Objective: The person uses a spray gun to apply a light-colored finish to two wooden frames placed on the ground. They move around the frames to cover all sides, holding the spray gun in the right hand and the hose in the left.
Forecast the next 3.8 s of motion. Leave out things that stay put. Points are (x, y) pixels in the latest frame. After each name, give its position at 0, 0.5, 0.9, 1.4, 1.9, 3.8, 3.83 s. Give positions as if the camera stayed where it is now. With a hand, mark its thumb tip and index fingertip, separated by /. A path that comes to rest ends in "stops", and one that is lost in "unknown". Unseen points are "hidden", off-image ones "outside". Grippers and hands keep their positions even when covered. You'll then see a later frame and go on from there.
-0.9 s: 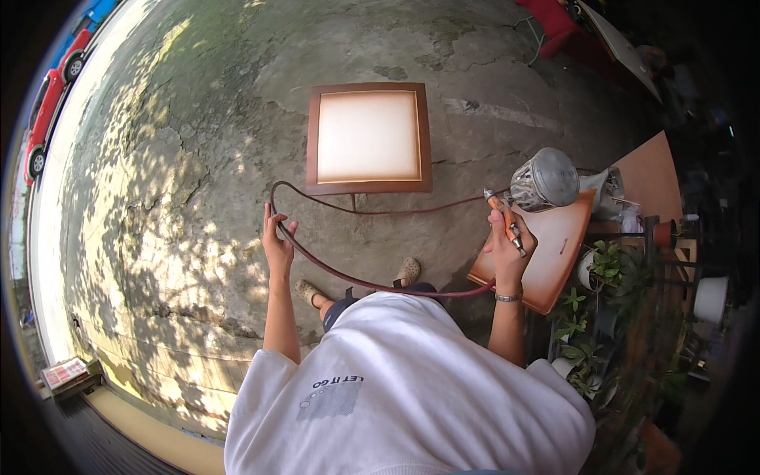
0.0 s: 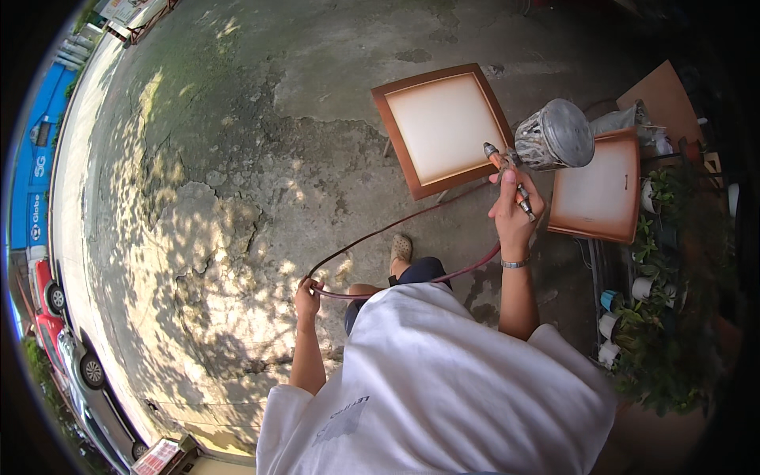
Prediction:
spray gun with metal cup: (534, 150) (442, 139) (362, 171) (327, 155) (266, 161) (361, 214) (362, 219)
dark red air hose: (309, 285) (262, 229) (223, 178) (247, 113) (270, 81) (309, 90) (311, 94)
left hand: (322, 283)/(316, 284) (269, 228)/(268, 229) (228, 179)/(226, 184) (241, 122)/(245, 124) (255, 92)/(262, 88) (299, 104)/(304, 98) (302, 107)/(306, 100)
right hand: (505, 171)/(498, 165) (401, 146)/(410, 146) (330, 164)/(345, 166) (307, 142)/(318, 149) (262, 146)/(272, 153) (358, 203)/(362, 205) (360, 207)/(364, 209)

